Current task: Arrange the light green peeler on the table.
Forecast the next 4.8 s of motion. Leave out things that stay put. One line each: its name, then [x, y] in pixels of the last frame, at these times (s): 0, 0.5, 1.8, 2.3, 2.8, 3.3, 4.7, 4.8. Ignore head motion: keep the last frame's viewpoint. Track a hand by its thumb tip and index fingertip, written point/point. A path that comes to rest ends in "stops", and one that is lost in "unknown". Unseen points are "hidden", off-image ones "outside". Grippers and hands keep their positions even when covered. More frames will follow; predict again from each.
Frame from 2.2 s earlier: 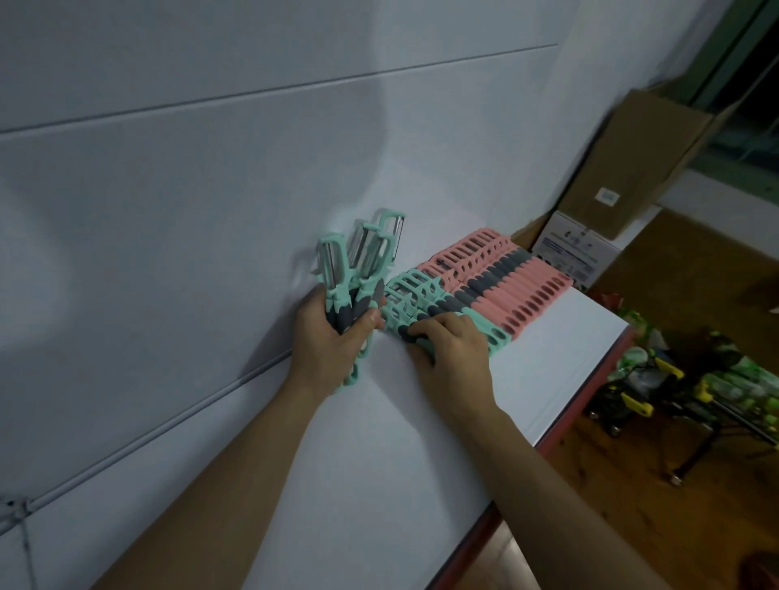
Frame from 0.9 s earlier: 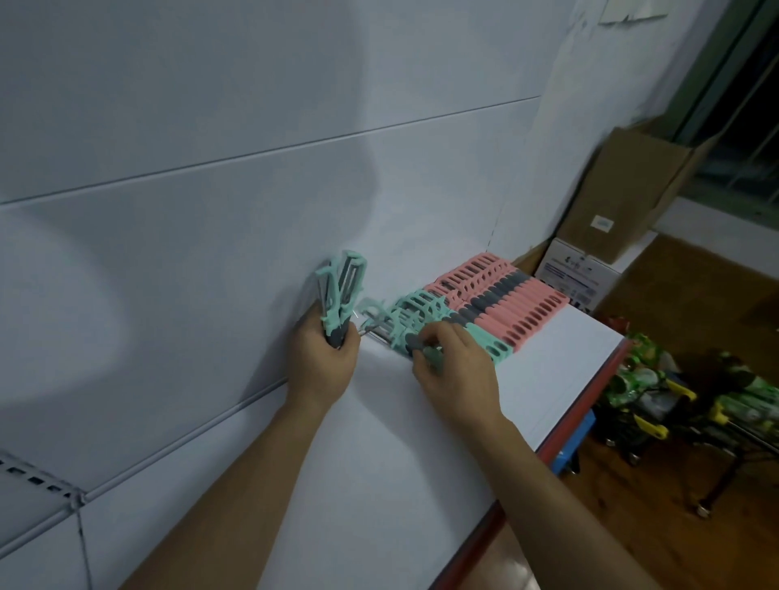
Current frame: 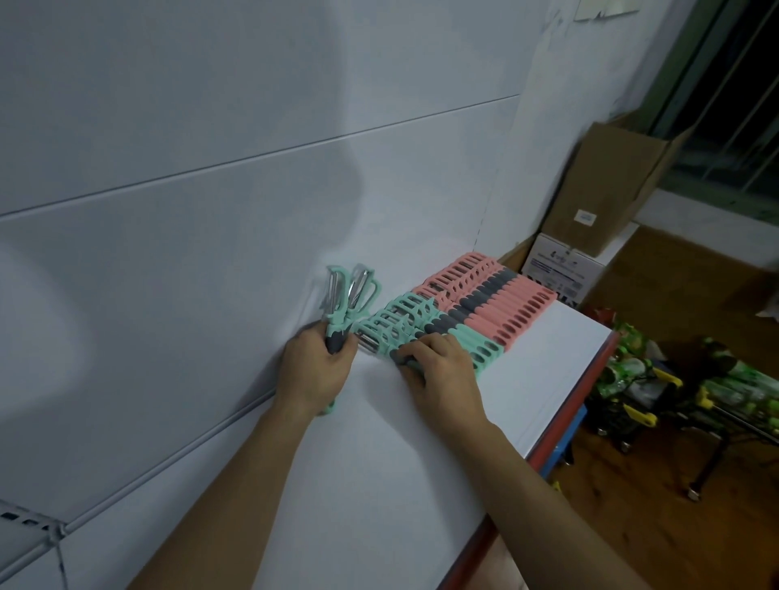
bunch of light green peelers: [342, 319] [344, 323] [322, 311] [327, 322] [339, 328] [346, 324] [330, 324] [333, 324]
light green peeler: hidden [363, 323] [404, 342] [386, 359] [391, 364] hidden hidden hidden
light green peeler: hidden hidden hidden hidden hidden [375, 334] [381, 371] [382, 371]
left hand: [350, 330]/[340, 346] [363, 333]/[370, 337] [339, 327]/[336, 323] [336, 337]/[328, 341] [341, 346]/[338, 341] [366, 343]/[364, 332] [330, 337]/[329, 352] [332, 340]/[328, 355]
right hand: [404, 361]/[400, 354] [399, 361]/[398, 353] [409, 356]/[407, 345] [394, 370]/[389, 361] [404, 375]/[396, 366] [385, 343]/[380, 339] [394, 380]/[380, 370] [394, 381]/[380, 370]

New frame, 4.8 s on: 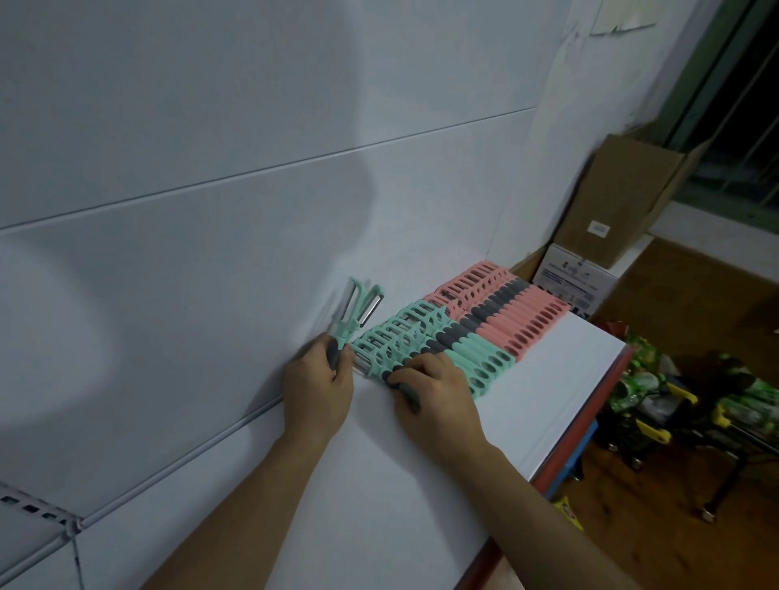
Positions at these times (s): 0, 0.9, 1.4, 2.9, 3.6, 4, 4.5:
light green peeler: hidden [384, 360] [420, 362] [384, 388] [382, 396] hidden hidden
light green peeler: hidden [337, 357] [306, 354] [320, 348] [430, 353] [379, 383] [362, 402]
left hand: [344, 345]/[340, 361] [358, 373]/[384, 372] [317, 361]/[325, 356] [331, 361]/[333, 362] [325, 407]/[340, 393] [297, 428]/[312, 415] [306, 426]/[323, 381]
right hand: [405, 389]/[392, 377] [383, 363]/[381, 365] [410, 381]/[419, 339] [393, 396]/[389, 382] [431, 358]/[415, 369] [389, 397]/[390, 377] [372, 408]/[370, 399]

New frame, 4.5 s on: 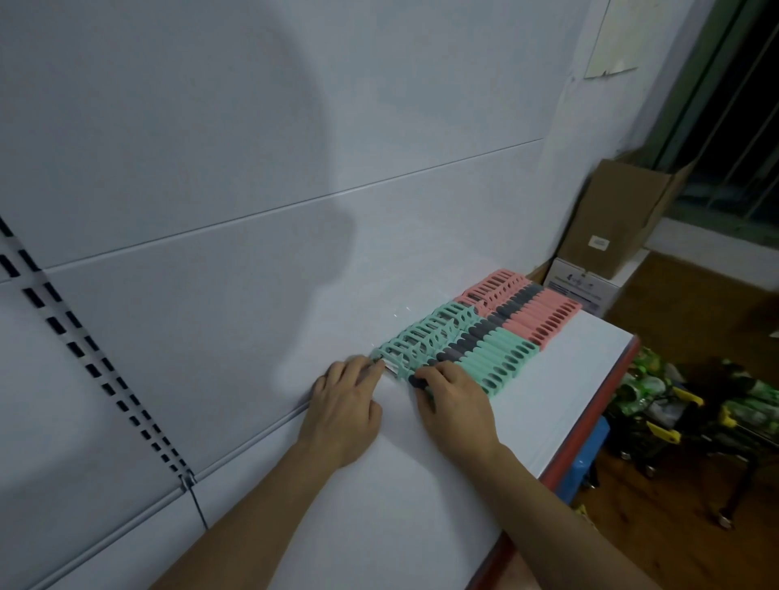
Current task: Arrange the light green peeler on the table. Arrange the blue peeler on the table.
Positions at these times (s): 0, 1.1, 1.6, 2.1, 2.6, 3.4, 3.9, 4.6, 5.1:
light green peeler: [416, 380] [423, 374] [432, 393] hidden hidden hidden hidden hidden hidden
left hand: [369, 401]/[377, 366] [371, 400]/[374, 379] [282, 483]/[278, 431] unknown
right hand: [424, 386]/[421, 379] [430, 381]/[423, 373] [393, 432]/[393, 395] outside unknown

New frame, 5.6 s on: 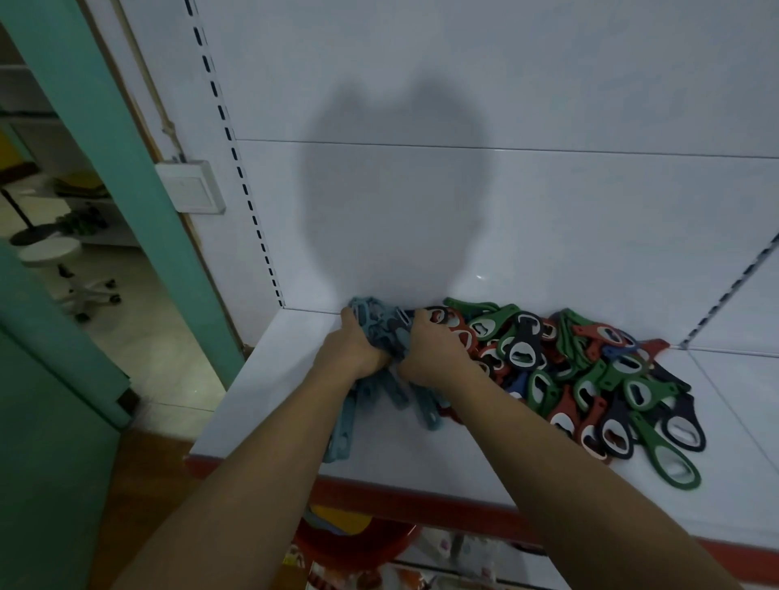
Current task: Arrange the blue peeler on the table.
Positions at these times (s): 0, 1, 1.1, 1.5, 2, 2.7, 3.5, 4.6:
bunch of blue peelers: [358, 365] [332, 281] [333, 281] [346, 292] [344, 332] [329, 313] [480, 265] outside
bunch of blue peelers: [404, 359] [413, 318] [412, 318] [424, 296] [405, 304] [416, 294] [587, 256] outside
left hand: [392, 353]/[350, 307] [360, 291]/[303, 218] [364, 291]/[299, 215] [366, 299]/[341, 273] [374, 336]/[322, 271] [353, 319]/[306, 263] [492, 295]/[468, 199] outside
right hand: [400, 363]/[416, 326] [390, 345]/[417, 286] [390, 344]/[419, 284] [393, 326]/[443, 266] [377, 334]/[418, 272] [382, 318]/[398, 296] [553, 302]/[579, 263] outside

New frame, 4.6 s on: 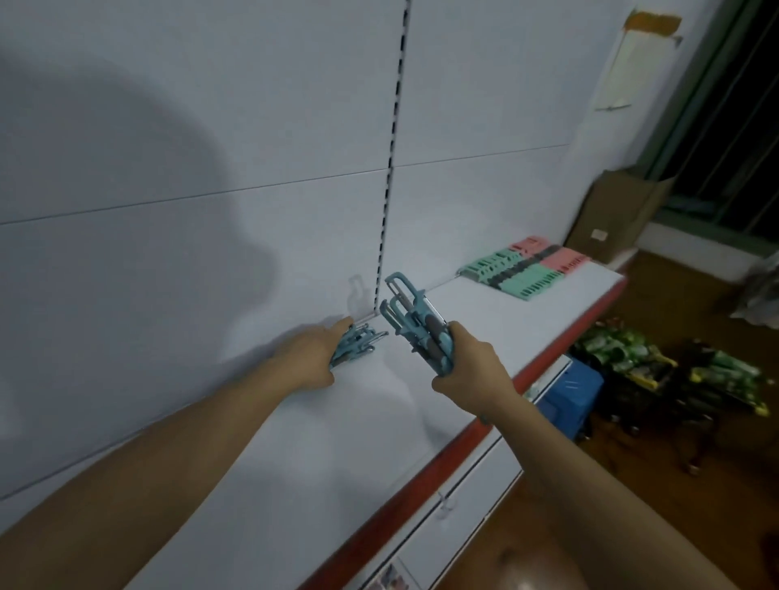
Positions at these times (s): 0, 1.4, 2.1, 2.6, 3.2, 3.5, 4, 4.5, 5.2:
bunch of blue peelers: [341, 349] [360, 337] stops
bunch of blue peelers: [427, 335] [474, 269] [451, 267] [444, 267] [449, 265] [446, 266] [450, 262] [444, 264] [456, 262]
blue peeler: hidden [484, 254] [498, 267] [491, 282] [489, 283] [489, 281] [490, 280] [490, 279] hidden
blue peeler: hidden hidden hidden [458, 273] [462, 272] [461, 273] [481, 268] [494, 269] [483, 281]
left hand: [327, 373]/[348, 318] [488, 261]/[486, 258] [471, 273]/[458, 270] [462, 271]/[450, 266] [466, 269]/[457, 263] [462, 273]/[456, 266] [469, 269]/[467, 266] [453, 272]/[456, 274] [468, 275]/[462, 277]
right hand: [437, 381]/[440, 345] [484, 276]/[474, 261] [502, 273]/[500, 259] [499, 288]/[495, 282] [495, 288]/[495, 283] [493, 284]/[494, 280] [488, 258]/[480, 267] [498, 278]/[496, 261] [486, 285]/[482, 284]

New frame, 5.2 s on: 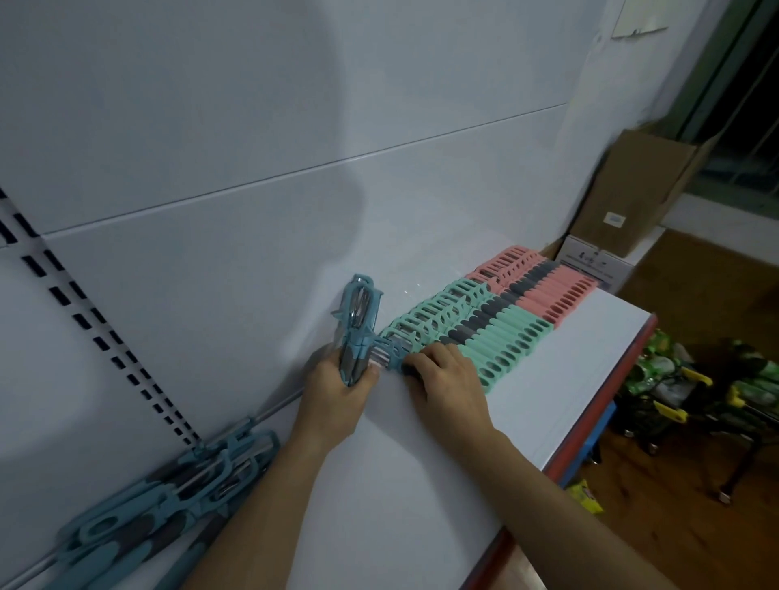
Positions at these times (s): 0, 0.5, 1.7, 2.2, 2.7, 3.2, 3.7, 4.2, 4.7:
bunch of blue peelers: [355, 341] [360, 346] [314, 355] [324, 357] [354, 343] [334, 352] [326, 368] [305, 368] [308, 363]
blue peeler: hidden hidden [415, 356] [395, 377] [403, 375] [404, 380] [410, 393] hidden hidden
blue peeler: hidden hidden hidden hidden hidden [362, 367] [358, 383] [407, 374] [393, 380]
left hand: [375, 365]/[368, 366] [379, 370]/[369, 361] [347, 370]/[332, 372] [346, 373]/[342, 376] [366, 362]/[359, 356] [374, 372]/[361, 365] [355, 384]/[360, 375] [332, 377]/[329, 381] [329, 374]/[336, 393]
right hand: [414, 371]/[409, 367] [422, 376]/[415, 366] [417, 368]/[420, 353] [407, 389]/[399, 377] [417, 387]/[403, 371] [416, 392]/[401, 375] [367, 385]/[355, 372] [408, 385]/[409, 373] [399, 392]/[395, 377]

